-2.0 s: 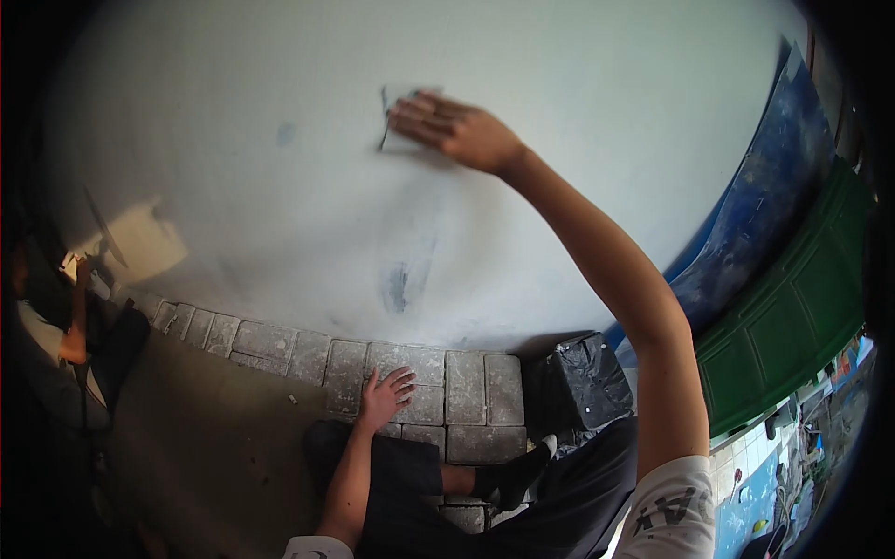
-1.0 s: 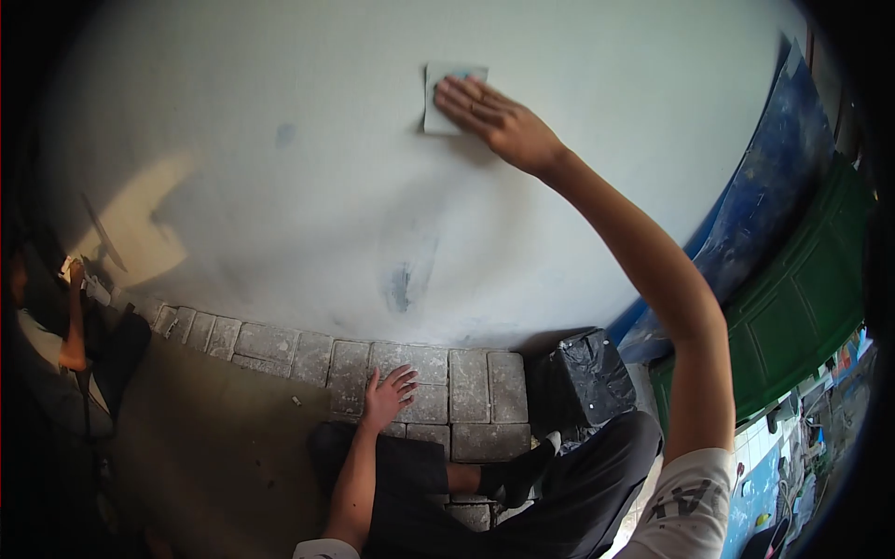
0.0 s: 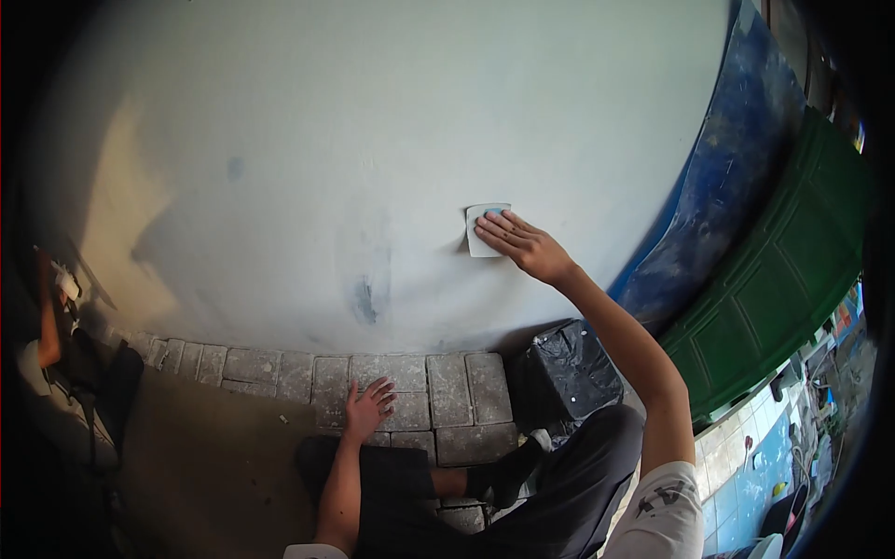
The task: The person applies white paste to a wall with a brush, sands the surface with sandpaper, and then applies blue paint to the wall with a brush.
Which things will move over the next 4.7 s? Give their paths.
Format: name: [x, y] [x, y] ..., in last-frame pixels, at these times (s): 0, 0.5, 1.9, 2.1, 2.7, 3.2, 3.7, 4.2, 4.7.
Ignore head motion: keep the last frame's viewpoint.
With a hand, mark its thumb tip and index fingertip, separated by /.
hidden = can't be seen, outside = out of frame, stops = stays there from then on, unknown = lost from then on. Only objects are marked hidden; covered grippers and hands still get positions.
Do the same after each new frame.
folded gray sandpaper sheet: [488, 229] [546, 175] [584, 178] [558, 191] [521, 166] [501, 156] [518, 141] [588, 137] [570, 159]
right hand: [507, 245]/[479, 223] [551, 205]/[528, 178] [579, 209]/[573, 177] [565, 217]/[555, 187] [528, 189]/[510, 162] [518, 179]/[495, 150] [526, 170]/[502, 143] [574, 170]/[564, 137] [571, 190]/[567, 154]

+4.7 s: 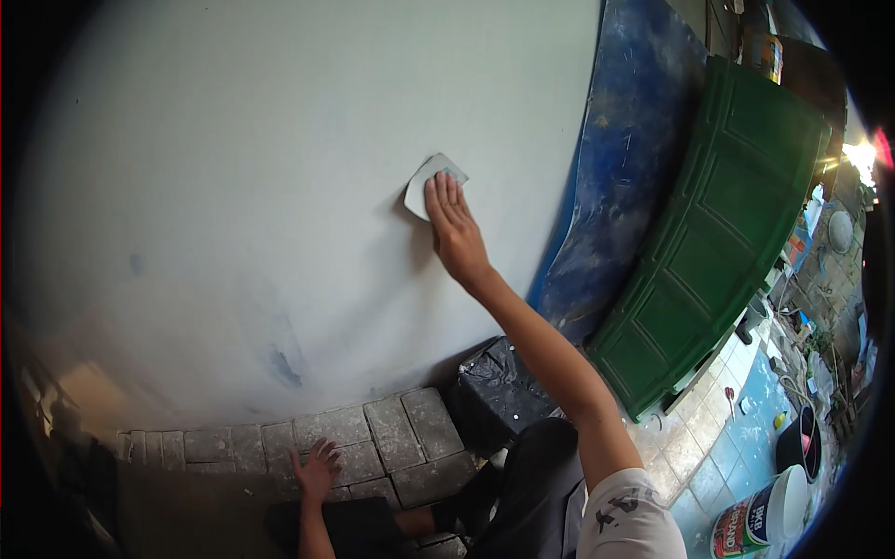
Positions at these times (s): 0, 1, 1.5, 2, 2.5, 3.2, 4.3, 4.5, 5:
folded gray sandpaper sheet: [435, 186] [440, 224] [438, 232] [439, 229] [443, 227] [448, 161] [401, 140] [393, 150] [424, 140]
right hand: [444, 217]/[428, 182] [436, 255]/[434, 217] [449, 257]/[436, 218] [428, 252]/[434, 215] [435, 258]/[434, 221] [424, 182]/[426, 153] [412, 168]/[405, 133] [398, 177]/[384, 141] [405, 175]/[395, 134]

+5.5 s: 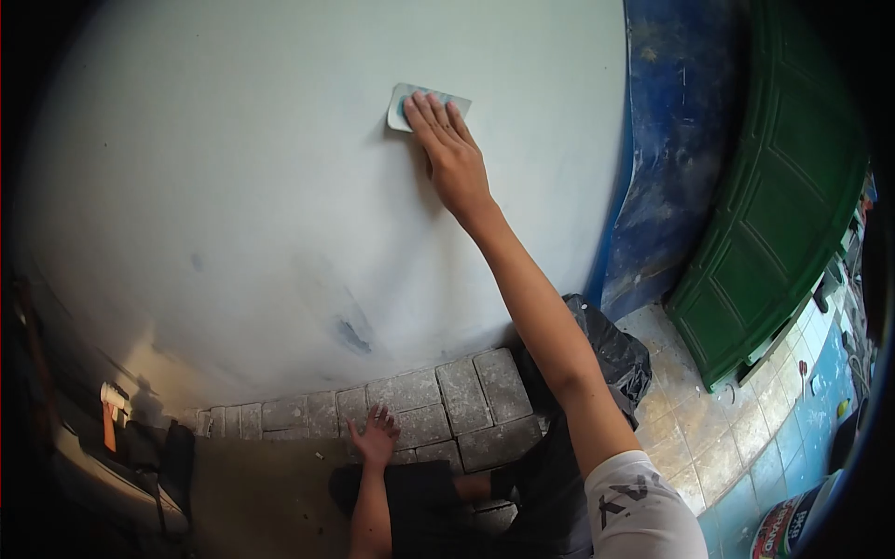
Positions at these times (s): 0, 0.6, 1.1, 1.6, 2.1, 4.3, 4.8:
folded gray sandpaper sheet: [427, 110] [431, 109] [423, 112] [433, 120] [451, 128] hidden hidden
left hand: [344, 418]/[376, 405] [390, 420]/[389, 415] [353, 340]/[350, 324] [309, 356]/[308, 340] [326, 305]/[333, 288] unknown
right hand: [423, 141]/[401, 107] [440, 137]/[412, 98] [432, 142]/[400, 103] [439, 149]/[410, 114] [464, 154]/[429, 125] unknown

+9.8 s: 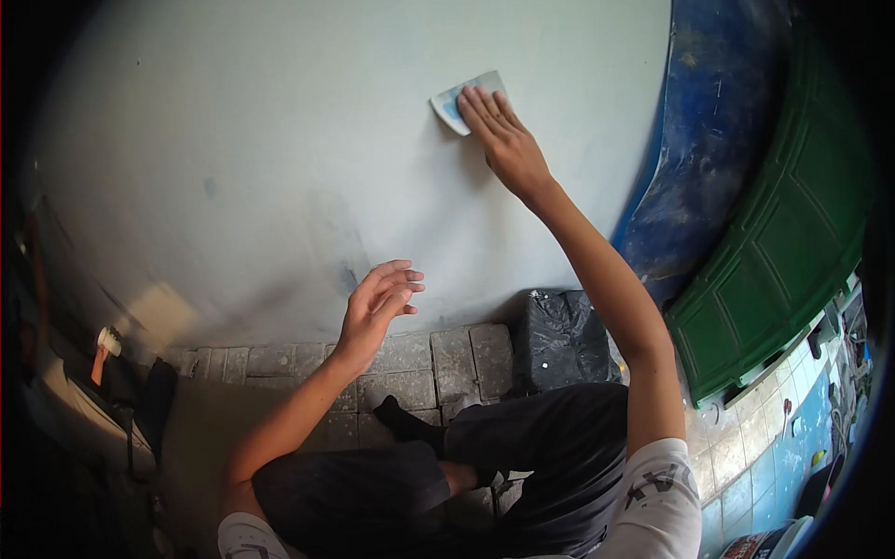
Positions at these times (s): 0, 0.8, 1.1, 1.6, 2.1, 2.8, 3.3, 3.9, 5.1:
folded gray sandpaper sheet: [468, 102] [440, 136] [435, 149] [450, 174] [452, 175] [431, 235] [446, 196] [462, 192] [414, 242]
left hand: [407, 291]/[411, 264] [427, 320]/[434, 291] [415, 304]/[415, 270] [419, 308]/[421, 273] [418, 311]/[423, 282] [418, 321]/[424, 302] [421, 326]/[427, 311] stops
right hand: [477, 140]/[455, 107] [454, 164]/[425, 138] [450, 176]/[419, 153] [468, 199]/[436, 174] [466, 201]/[436, 179] [447, 251]/[420, 234] [459, 228]/[432, 205] [474, 221]/[451, 197] [443, 261]/[421, 249]

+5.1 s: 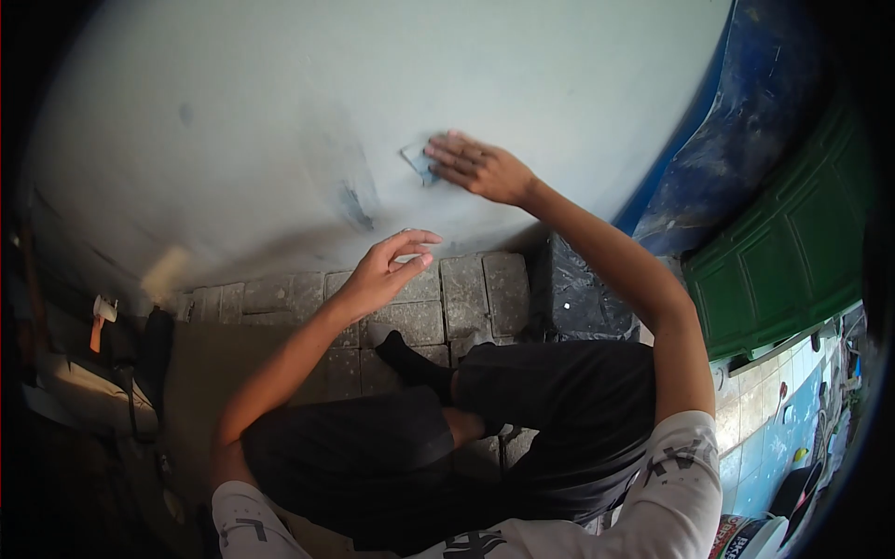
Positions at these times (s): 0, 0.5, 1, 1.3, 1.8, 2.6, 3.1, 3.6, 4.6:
folded gray sandpaper sheet: [428, 158] [440, 172] [438, 171] [438, 172] [438, 167] [443, 170] [450, 214] [431, 181] [492, 135]
right hand: [461, 180]/[436, 166] [458, 202]/[423, 185] [460, 193]/[430, 174] [461, 194]/[431, 178] [469, 194]/[438, 176] [476, 193]/[447, 171] [473, 238]/[443, 223] [464, 197]/[433, 180] [526, 163]/[503, 134]

